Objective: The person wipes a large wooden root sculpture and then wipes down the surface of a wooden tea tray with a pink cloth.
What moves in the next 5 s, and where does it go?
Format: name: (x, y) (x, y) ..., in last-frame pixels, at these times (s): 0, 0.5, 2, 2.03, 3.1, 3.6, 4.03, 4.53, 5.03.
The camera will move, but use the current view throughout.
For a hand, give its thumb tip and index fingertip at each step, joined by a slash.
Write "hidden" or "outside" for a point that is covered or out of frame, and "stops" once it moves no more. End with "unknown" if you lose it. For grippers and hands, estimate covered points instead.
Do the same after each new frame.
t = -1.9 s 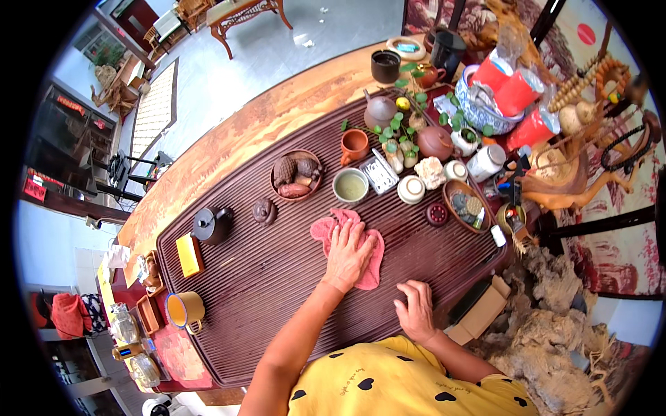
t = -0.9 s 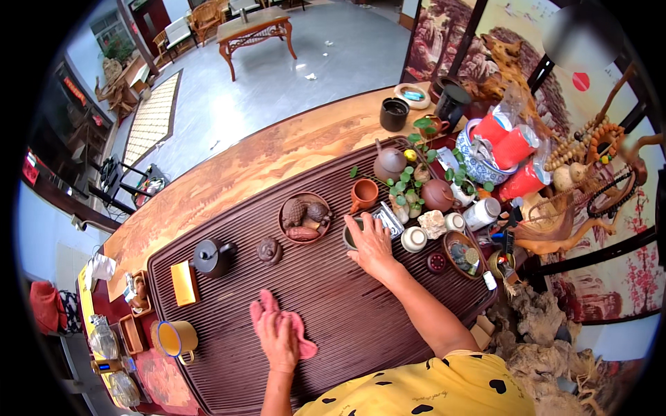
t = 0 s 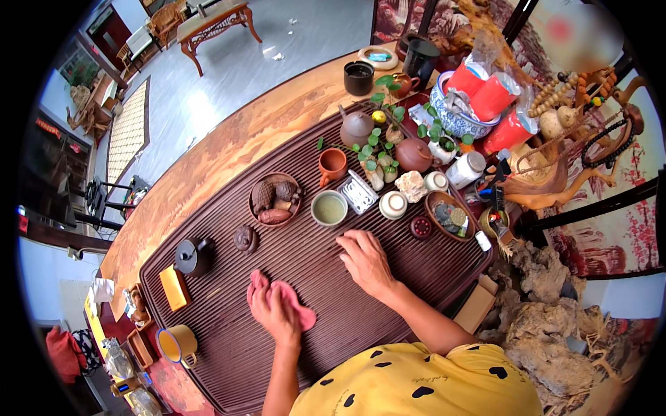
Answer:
pink cloth: (281, 300) (302, 271) (416, 262) (428, 258) (234, 303) (228, 352) (224, 368) (224, 365) (218, 345)
yellow enamel mug with blue rim: (177, 343) (177, 343) (177, 343) (177, 343) (177, 343) (177, 343) (175, 343) (179, 338) (262, 321)
left hand: (288, 296)/(282, 287) (292, 283)/(285, 269) (273, 347)/(272, 339) (266, 350)/(264, 343) (223, 409)/(217, 405) (228, 393)/(212, 385) (252, 373)/(219, 363) (241, 366)/(218, 360) (213, 342)/(210, 332)
right hand: (341, 258)/(339, 238) (311, 306)/(302, 280) (416, 278)/(414, 268) (428, 270)/(427, 259) (247, 310)/(242, 306) (237, 362)/(227, 353) (199, 356)/(203, 352) (202, 343)/(209, 344) (296, 328)/(297, 329)

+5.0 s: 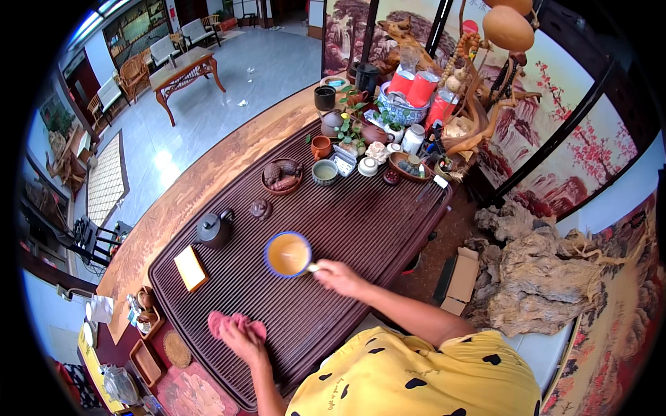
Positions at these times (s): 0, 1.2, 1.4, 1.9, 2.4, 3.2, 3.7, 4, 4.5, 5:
pink cloth: (235, 328) (260, 280) (223, 332) (316, 269) (397, 225) (437, 204) (406, 249) (437, 218) (387, 287) (363, 317)
yellow enamel mug with blue rim: (288, 255) (367, 181) stops
left hand: (231, 323)/(226, 316) (270, 278)/(264, 268) (220, 328)/(219, 321) (293, 284)/(284, 273) (262, 313)/(257, 305) (255, 332)/(251, 326) (257, 333)/(253, 327) (257, 336)/(254, 329) (235, 362)/(231, 355) (231, 404)/(225, 398)
right hand: (315, 274)/(315, 277) (381, 231)/(376, 224) (343, 259)/(339, 257) (308, 289)/(293, 268) (398, 236)/(394, 226) (437, 210)/(438, 199) (409, 256)/(410, 245) (437, 217)/(442, 210) (392, 286)/(393, 275) (374, 322)/(361, 320)

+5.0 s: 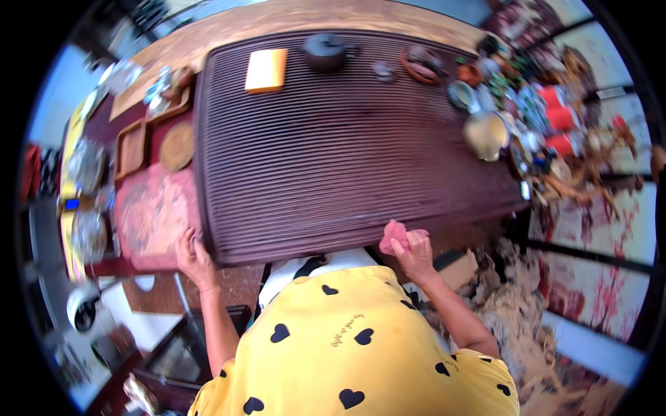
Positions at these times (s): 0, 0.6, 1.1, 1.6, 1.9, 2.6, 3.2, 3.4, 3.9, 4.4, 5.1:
pink cloth: (394, 238) (275, 236) (214, 215) (322, 204) (403, 182) (225, 144) (223, 188) (212, 126) (237, 73) (223, 100) (314, 166)
left hand: (193, 240)/(192, 229) (204, 315)/(197, 309) (242, 361)/(235, 357) (225, 318)/(219, 312) (207, 272)/(202, 264) (179, 224)/(170, 213) (192, 219)/(177, 208) (192, 221)/(176, 209) (190, 226)/(174, 214) (190, 226)/(174, 213) (182, 125)/(170, 104)
right hand: (398, 250)/(393, 239) (260, 268)/(253, 266) (205, 222)/(203, 214) (325, 206)/(313, 198) (399, 186)/(399, 170) (217, 142)/(217, 135) (214, 203)/(212, 198) (212, 127)/(211, 123) (230, 57)/(232, 53) (208, 118)/(206, 110) (295, 186)/(296, 173)

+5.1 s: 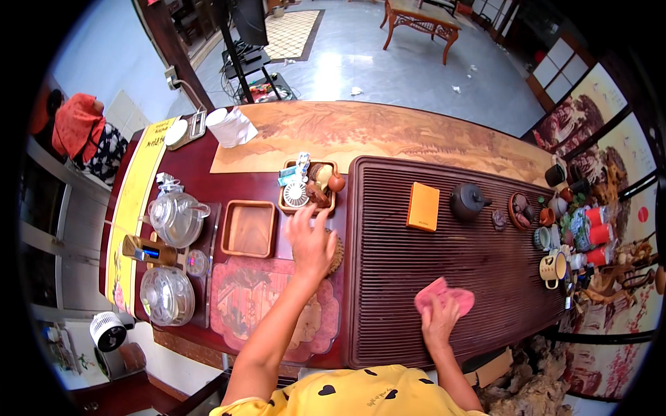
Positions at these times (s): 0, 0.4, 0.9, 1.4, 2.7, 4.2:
pink cloth: (443, 298) (473, 298) (409, 315) (439, 299) (355, 241) (363, 214)
small brown gourd: (336, 181) (339, 176) (325, 170) (312, 165) stops
left hand: (329, 236)/(323, 212) (335, 184)/(336, 173) (325, 179)/(325, 167) (308, 172)/(311, 155) (285, 307)/(278, 294) (293, 309)/(278, 295)
right hand: (424, 311)/(427, 301) (463, 306)/(474, 293) (397, 330)/(395, 320) (424, 313)/(436, 293) (357, 251)/(354, 250) (367, 224)/(363, 218)

